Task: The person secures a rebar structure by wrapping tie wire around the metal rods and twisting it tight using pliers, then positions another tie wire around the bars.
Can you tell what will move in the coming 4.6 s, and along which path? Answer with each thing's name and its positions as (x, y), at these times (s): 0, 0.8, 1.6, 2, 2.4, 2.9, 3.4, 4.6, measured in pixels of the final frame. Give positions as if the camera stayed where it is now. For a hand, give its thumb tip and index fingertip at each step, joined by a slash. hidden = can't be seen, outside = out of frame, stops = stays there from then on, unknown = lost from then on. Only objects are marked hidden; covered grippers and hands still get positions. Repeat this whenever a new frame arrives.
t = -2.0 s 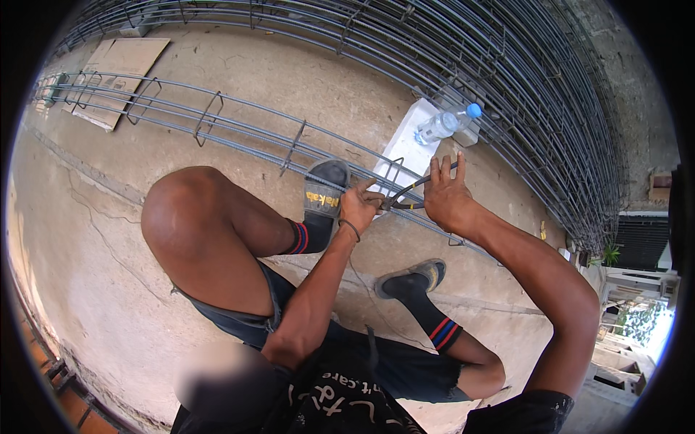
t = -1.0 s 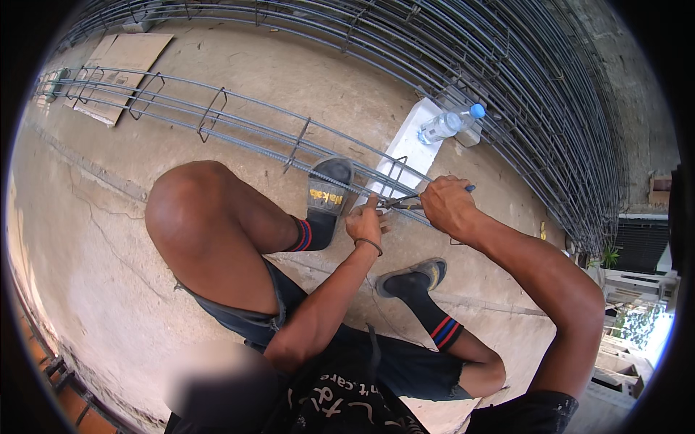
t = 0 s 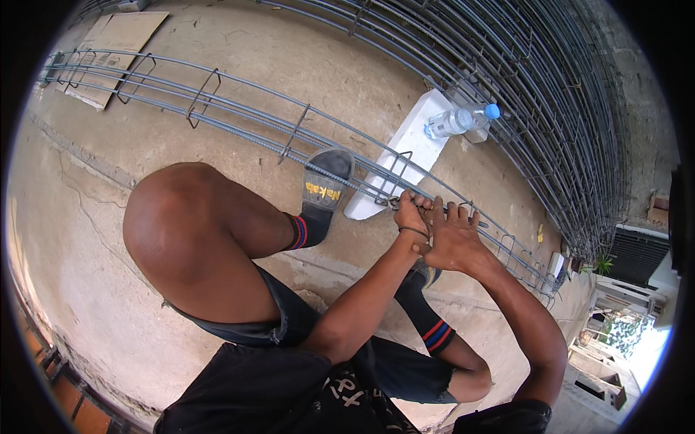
length of thin tie wire: hidden (416, 283) (405, 280) (400, 278) (397, 290) hidden hidden hidden
right hand: (418, 250)/(439, 203) (438, 247)/(445, 248) (441, 229)/(453, 217) (433, 229)/(437, 250) (437, 282)/(415, 244) (508, 218)/(499, 236) (442, 243)/(453, 215) (439, 226)/(449, 223)

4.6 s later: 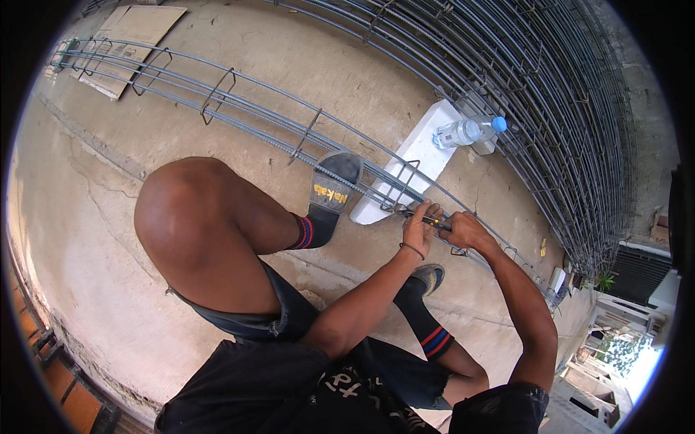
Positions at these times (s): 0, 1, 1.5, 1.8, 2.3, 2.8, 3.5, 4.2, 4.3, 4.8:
left hand: (426, 202)/(429, 203) (417, 217)/(436, 198) (418, 217)/(431, 197) (421, 213)/(432, 202) (416, 207)/(422, 204) (416, 208)/(426, 211) (421, 194)/(419, 209) (415, 200)/(414, 218) (422, 198)/(418, 217) (420, 201)/(427, 207)
right hand: (443, 235)/(453, 232) (441, 249)/(450, 227) (436, 246)/(442, 223) (440, 245)/(447, 224) (449, 242)/(455, 222) (451, 247)/(458, 248) (461, 235)/(463, 210) (443, 262)/(444, 263) (446, 257)/(451, 253) (459, 242)/(463, 228)

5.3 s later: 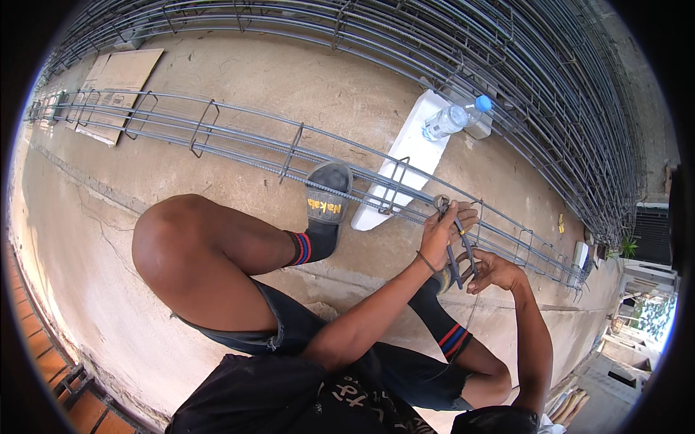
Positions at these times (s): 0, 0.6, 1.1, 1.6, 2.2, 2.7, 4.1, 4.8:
tie-wire pliers with blue and yellow handles: (456, 239) (457, 219) (461, 245) (404, 186) (385, 276) (370, 269) stops
length of thin tie wire: (477, 296) (516, 250) (534, 287) (463, 317) (517, 264) (505, 253) (456, 244) (443, 261)
left hand: (455, 202)/(466, 206) (460, 177)/(475, 177) (472, 252)/(483, 217) (418, 174)/(417, 171) (404, 272)/(411, 270) (424, 193)/(424, 191) (397, 180)/(388, 178) (373, 210)/(373, 199)
right hand: (470, 289)/(461, 264) (525, 250)/(520, 245) (530, 283)/(524, 283) (475, 314)/(469, 314) (525, 281)/(522, 285) (511, 266)/(507, 262) (461, 250)/(448, 253) (398, 260)/(401, 244)

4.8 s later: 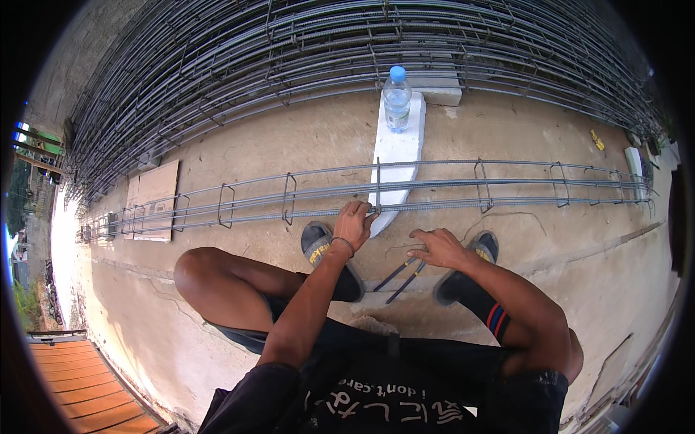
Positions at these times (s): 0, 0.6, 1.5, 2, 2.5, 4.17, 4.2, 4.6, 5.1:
length of thin tie wire: (462, 237) (462, 226) (445, 244) (437, 244) (446, 242) (406, 233) (405, 233) (411, 232) (434, 251)
left hand: (373, 216)/(370, 207) (371, 229)/(361, 211) (369, 223)/(366, 217) (368, 226)/(365, 210) (372, 228)/(362, 210) (362, 220)/(361, 217) (362, 220)/(361, 218) (366, 223)/(363, 223) (373, 223)/(374, 226)
right hand: (413, 253)/(414, 237) (399, 228)/(409, 216) (409, 226)/(404, 215) (402, 228)/(394, 216) (394, 231)/(386, 217) (395, 223)/(393, 218) (394, 223)/(393, 218) (392, 216)/(393, 222) (388, 225)/(385, 223)

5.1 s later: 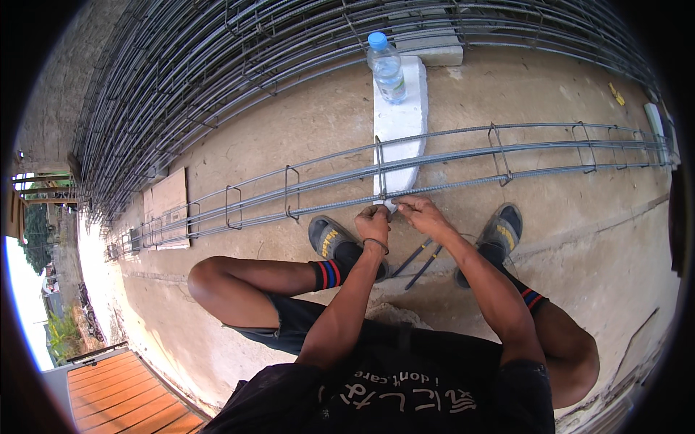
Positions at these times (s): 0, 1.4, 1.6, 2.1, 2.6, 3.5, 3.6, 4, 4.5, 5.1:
tie-wire pliers with blue and yellow handles: (421, 257) (421, 257) (424, 255) (437, 232) (429, 231) (414, 234) (412, 234) (411, 237) (410, 238) (417, 232)
length of thin tie wire: (451, 231) (411, 243) (406, 243) (406, 250) (410, 251) (398, 234) (397, 235) hidden hidden hidden
left hand: (383, 207)/(385, 209) (394, 213)/(391, 208) (392, 214)/(390, 204) (394, 217)/(394, 203) (390, 214)/(393, 204) (395, 219)/(397, 210) (396, 219)/(397, 212) (398, 216)/(394, 209) (398, 210)/(405, 221) (415, 210)/(417, 222)
right hand: (398, 208)/(396, 206) (411, 225)/(422, 238) (416, 243)/(432, 256) (431, 233)/(440, 224) (432, 240)/(430, 225) (408, 236)/(413, 227) (409, 239)/(413, 229) (414, 241)/(417, 231) (413, 232)/(411, 236) (424, 250)/(429, 224)

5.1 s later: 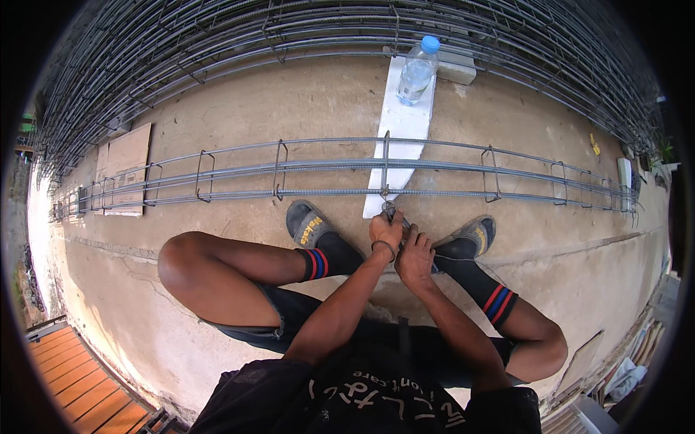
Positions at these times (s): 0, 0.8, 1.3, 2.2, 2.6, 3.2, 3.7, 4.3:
tie-wire pliers with blue and yellow handles: (404, 231) (404, 241) (404, 233) (409, 233) (404, 238) (409, 233) (402, 240) (419, 228)
length of thin tie wire: hidden (437, 223) (439, 223) (444, 222) (434, 238) (436, 233) (389, 267) hidden
left hand: (401, 210)/(399, 221) (410, 208)/(409, 216) (404, 208)/(405, 214) (406, 206)/(407, 213) (404, 211)/(408, 219) (404, 205)/(405, 213) (405, 214)/(409, 223) (411, 206)/(411, 211)
right hand: (404, 249)/(414, 225) (405, 256)/(399, 250) (411, 255)/(414, 240) (416, 255)/(430, 243) (403, 266)/(407, 266) (415, 250)/(429, 236) (393, 261)/(398, 262) (425, 244)/(436, 235)

